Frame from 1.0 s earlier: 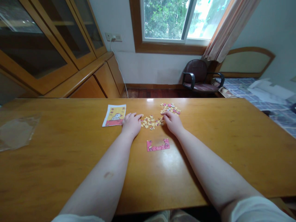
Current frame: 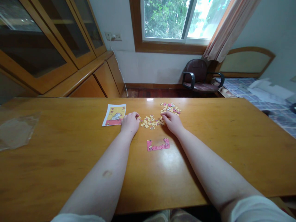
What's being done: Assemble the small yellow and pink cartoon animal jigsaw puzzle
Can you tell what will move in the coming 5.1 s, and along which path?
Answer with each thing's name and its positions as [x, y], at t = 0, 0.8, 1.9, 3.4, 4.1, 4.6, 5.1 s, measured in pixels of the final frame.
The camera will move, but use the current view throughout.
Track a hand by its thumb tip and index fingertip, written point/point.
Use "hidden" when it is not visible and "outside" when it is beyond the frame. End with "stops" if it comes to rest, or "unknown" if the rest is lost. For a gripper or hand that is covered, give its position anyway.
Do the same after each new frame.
yellow puzzle piece: [139, 118] [154, 121] [165, 135] stops
left hand: [137, 118]/[138, 117] [154, 123]/[153, 120] [164, 154]/[165, 149] [166, 148]/[165, 148] [162, 136]/[163, 137] [151, 125]/[152, 126] [154, 123]/[154, 123]
right hand: [163, 116]/[161, 116] [155, 125]/[155, 123] [165, 137]/[164, 135] [163, 128]/[164, 128] [165, 119]/[162, 118] [165, 120]/[166, 119] [156, 124]/[159, 121]

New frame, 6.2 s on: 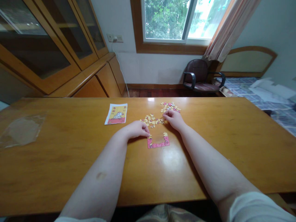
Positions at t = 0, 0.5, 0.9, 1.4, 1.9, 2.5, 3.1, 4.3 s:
left hand: [149, 137]/[148, 136] [148, 137]/[147, 136] [148, 137]/[145, 136] [148, 139]/[144, 135] [150, 126]/[149, 125] [153, 126]/[153, 123] [144, 117]/[145, 118] [141, 118]/[144, 117]
right hand: [163, 116]/[164, 117] [163, 116]/[164, 117] [163, 116]/[164, 117] [163, 117]/[164, 117] [163, 116]/[163, 117] [161, 122]/[157, 122] [159, 125]/[159, 124] [166, 118]/[160, 118]

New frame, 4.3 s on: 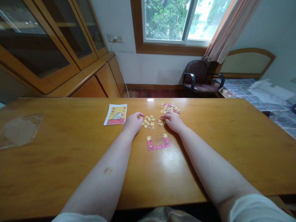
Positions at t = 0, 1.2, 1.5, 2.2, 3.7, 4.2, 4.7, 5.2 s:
yellow puzzle piece: hidden hidden hidden [152, 116] [152, 116] [154, 120] [152, 122] [150, 126]
bunch of loose yellow puzzle pieces: [148, 122] [148, 122] [148, 122] [150, 122] [145, 120] [142, 117] stops
left hand: [141, 118]/[144, 118] [141, 120]/[141, 119] [145, 121]/[146, 121] [146, 121]/[146, 120] [147, 122]/[149, 118] [152, 124]/[155, 121] [147, 123]/[148, 121] [151, 127]/[152, 127]
right hand: [166, 119]/[160, 119] [165, 119]/[161, 120] [165, 119]/[161, 120] [160, 125]/[160, 125] [163, 117]/[163, 120] stops

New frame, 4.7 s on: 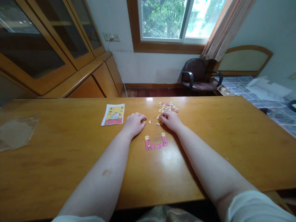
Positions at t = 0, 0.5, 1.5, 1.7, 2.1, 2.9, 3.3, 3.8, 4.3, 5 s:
yellow puzzle piece: hidden hidden hidden hidden [146, 118] [147, 120] [153, 121] stops
left hand: [145, 122]/[146, 120] [149, 126]/[150, 127] [147, 125]/[147, 124] [142, 121]/[143, 120] [143, 121]/[144, 121] [147, 121]/[147, 120] [153, 123]/[152, 121] [153, 127]/[157, 123] stops
right hand: [161, 116]/[161, 119] [161, 117]/[160, 119] [156, 124]/[157, 122] [158, 118]/[160, 120] [160, 116]/[161, 119] [158, 118]/[158, 119] [156, 123]/[154, 121] [159, 119]/[159, 117] [158, 124]/[156, 123] [157, 124]/[156, 124]

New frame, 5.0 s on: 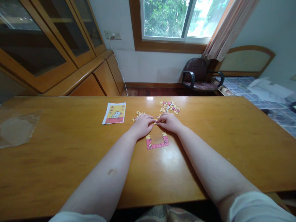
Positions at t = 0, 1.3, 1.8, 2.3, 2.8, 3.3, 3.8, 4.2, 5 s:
yellow puzzle piece: [156, 121] [160, 121] [164, 122] stops
left hand: [153, 124]/[156, 122] [153, 124]/[156, 124] [141, 115]/[144, 114] [133, 118]/[136, 114] [134, 116]/[139, 112] [132, 114]/[135, 112] [141, 124]/[139, 124] [140, 125]/[139, 124] [142, 127]/[142, 126]
right hand: [158, 123]/[157, 124] [162, 121]/[158, 123] [167, 117]/[164, 117] stops

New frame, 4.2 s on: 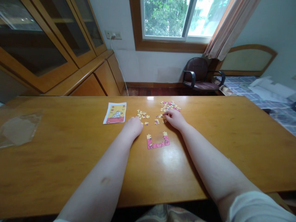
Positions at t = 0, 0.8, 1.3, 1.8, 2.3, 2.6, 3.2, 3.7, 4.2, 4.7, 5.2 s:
yellow puzzle piece: [165, 121] [165, 121] [165, 121] [165, 121] [165, 121] [165, 121] [165, 121] [165, 121] [164, 121] [163, 121] [160, 117]
yellow puzzle piece: [142, 123] [143, 125] [155, 123] [156, 124] stops
left hand: [141, 124]/[140, 124] [143, 126]/[143, 126] [154, 123]/[153, 116] [155, 123]/[154, 118] [154, 125]/[157, 122] [154, 124]/[156, 122] [154, 125]/[156, 122] [153, 122]/[156, 122] [149, 118]/[152, 119] [150, 118]/[153, 119] [155, 123]/[158, 122]
right hand: [166, 116]/[163, 117] [166, 116]/[163, 117] [157, 124]/[155, 122] [158, 124]/[156, 123] [161, 125]/[158, 124] [162, 126]/[159, 124] [162, 126]/[159, 126] [166, 116]/[164, 117] [164, 122]/[161, 121] [164, 123]/[163, 123] [162, 118]/[161, 116]

